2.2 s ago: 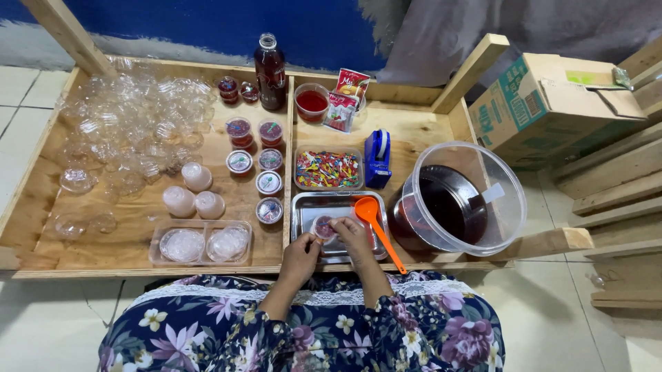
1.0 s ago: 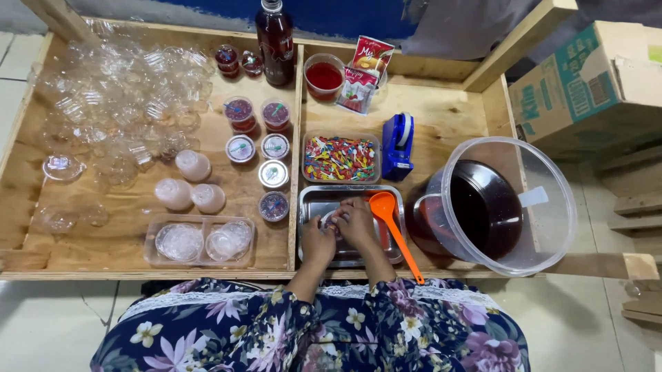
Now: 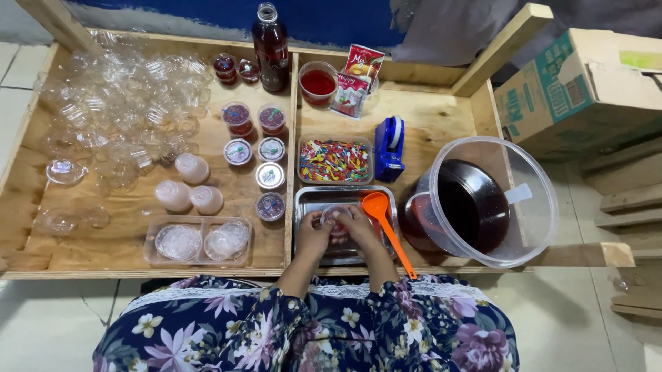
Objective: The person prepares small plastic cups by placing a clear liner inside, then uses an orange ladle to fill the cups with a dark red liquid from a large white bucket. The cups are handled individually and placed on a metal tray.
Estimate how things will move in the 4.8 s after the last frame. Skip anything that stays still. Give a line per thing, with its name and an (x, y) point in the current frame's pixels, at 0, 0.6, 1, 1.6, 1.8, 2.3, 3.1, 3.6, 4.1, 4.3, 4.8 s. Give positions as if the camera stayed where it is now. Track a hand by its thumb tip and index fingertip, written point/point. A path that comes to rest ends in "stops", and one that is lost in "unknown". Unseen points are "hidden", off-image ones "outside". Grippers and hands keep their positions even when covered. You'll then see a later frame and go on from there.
lidded small cup of red liquid: (336, 221) (335, 223) (337, 228) (334, 231) (334, 226) (337, 229) (333, 226) (325, 220) (292, 167) (282, 149) (279, 140)
left hand: (333, 222)/(326, 215) (326, 223)/(320, 225) (347, 236)/(335, 232) (325, 225)/(321, 224) (324, 223)/(320, 223) (338, 235)/(327, 226) (327, 225)/(322, 224) (316, 227)/(308, 218) (273, 167)/(272, 160) (264, 148)/(260, 138) (262, 139)/(253, 131)
right hand: (336, 214)/(336, 207) (329, 237)/(331, 213) (338, 226)/(338, 218) (337, 228)/(335, 219) (329, 238)/(329, 219) (339, 229)/(336, 218) (329, 237)/(327, 217) (330, 221)/(324, 209) (292, 162)/(284, 154) (281, 134)/(278, 130) (280, 125)/(278, 118)

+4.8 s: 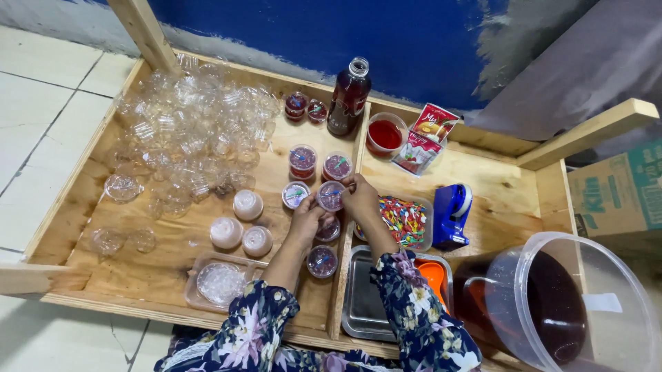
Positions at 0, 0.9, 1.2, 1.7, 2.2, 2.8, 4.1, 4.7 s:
orange plastic ladle: (437, 291) (437, 291) (437, 291) (437, 291) (437, 291) (437, 291) (461, 302) (569, 286)
small clear plastic cup: hidden hidden hidden (247, 242) (253, 236) (265, 251) (356, 320) (393, 325)
small clear plastic cup: hidden hidden hidden hidden (267, 230) (291, 240) stops
left hand: (326, 209)/(315, 194) (276, 214)/(273, 204) (234, 226)/(236, 225) (235, 234)/(243, 235) (253, 238)/(237, 234) (276, 249)/(258, 239) (370, 329)/(353, 301) (395, 334)/(381, 302)
right hand: (345, 194)/(343, 185) (328, 216)/(321, 204) (287, 235)/(276, 226) (262, 258)/(261, 238) (281, 270)/(271, 244) (322, 272)/(316, 253) (540, 358)/(533, 348) (634, 328)/(637, 317)

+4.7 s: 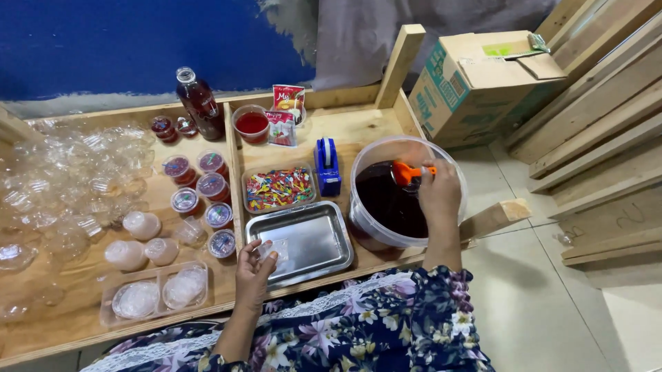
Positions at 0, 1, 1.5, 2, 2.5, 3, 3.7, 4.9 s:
orange plastic ladle: (414, 173) (415, 206) (408, 182) (396, 205) (418, 194) (403, 180) (403, 209) (398, 194)
right hand: (426, 173)/(426, 165) (417, 200)/(421, 198) (418, 187)/(414, 178) (400, 201)/(398, 201) (427, 192)/(419, 190) (414, 185)/(410, 178) (404, 200)/(407, 207) (403, 193)/(399, 191)

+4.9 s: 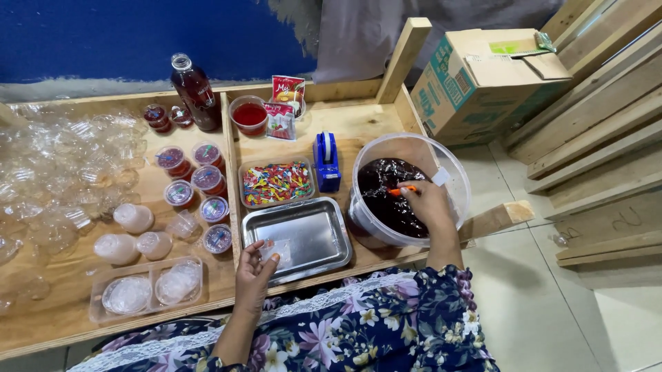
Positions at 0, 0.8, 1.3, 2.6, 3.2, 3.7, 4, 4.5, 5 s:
orange plastic ladle: (399, 191) (420, 184) (406, 195) (423, 193) (393, 195) (420, 165) (418, 170) (428, 178) (426, 177)
small clear plastic cup: (275, 252) (274, 253) (276, 253) (276, 255) (276, 256) (282, 255) (285, 255) (289, 256) (285, 241)
left hand: (275, 260)/(263, 242) (274, 261)/(263, 243) (276, 261)/(263, 243) (275, 263)/(264, 245) (277, 263)/(264, 244) (282, 263)/(269, 242) (286, 263)/(272, 243) (290, 265)/(276, 245) (299, 252)/(266, 222)
right hand: (405, 191)/(401, 188) (428, 185)/(426, 179) (408, 196)/(404, 193) (422, 196)/(423, 197) (414, 185)/(407, 183) (445, 176)/(443, 166) (437, 177)/(434, 168) (455, 178)/(451, 175) (491, 182)/(478, 182)

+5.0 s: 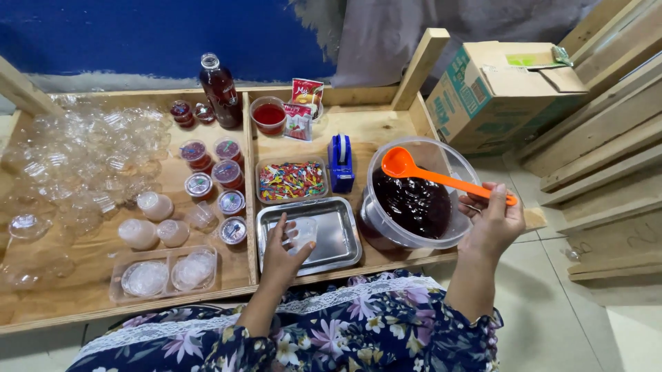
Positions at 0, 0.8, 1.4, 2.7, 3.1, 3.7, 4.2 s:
orange plastic ladle: (443, 179) (323, 198) (432, 178) (360, 194) (330, 201) (435, 189) (443, 192)
small clear plastic cup: (301, 234) (292, 211) (300, 231) (293, 217) (293, 218) (304, 238) (303, 230)
left hand: (314, 245)/(284, 215) (306, 225)/(280, 196) (315, 243)/(291, 214) (308, 232)/(284, 201) (309, 230)/(283, 202) (318, 251)/(296, 224) (316, 244)/(293, 213)
right hand: (507, 187)/(494, 186) (350, 212)/(344, 208) (466, 186)/(462, 184) (413, 196)/(402, 196) (366, 208)/(359, 207) (461, 190)/(460, 189) (491, 193)/(483, 193)

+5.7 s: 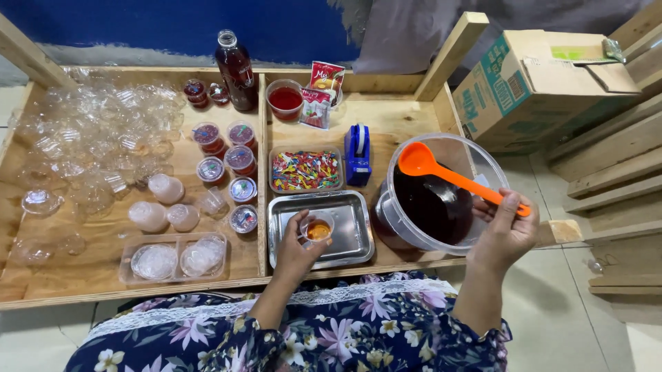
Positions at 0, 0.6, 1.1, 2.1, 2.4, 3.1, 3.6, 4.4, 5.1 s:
orange plastic ladle: (458, 180) (458, 196) (459, 194) (424, 182) (467, 187) (474, 192) (379, 201) (466, 185) (469, 194)
small clear plastic cup: (317, 227) (321, 231) (310, 218) (308, 224) (314, 234) (314, 222) (307, 214) (313, 233) (313, 225)
left hand: (331, 242)/(306, 211) (336, 247)/(312, 214) (323, 236)/(301, 200) (323, 236)/(296, 207) (329, 247)/(304, 217) (327, 239)/(305, 203) (322, 230)/(297, 197) (329, 247)/(303, 217) (325, 243)/(304, 208)
right hand: (521, 195)/(509, 192) (491, 194)/(486, 195) (531, 202)/(517, 203) (493, 200)/(482, 197) (507, 193)/(501, 192) (540, 204)/(528, 206) (432, 207)/(415, 210) (507, 193)/(497, 195) (528, 202)/(518, 202)

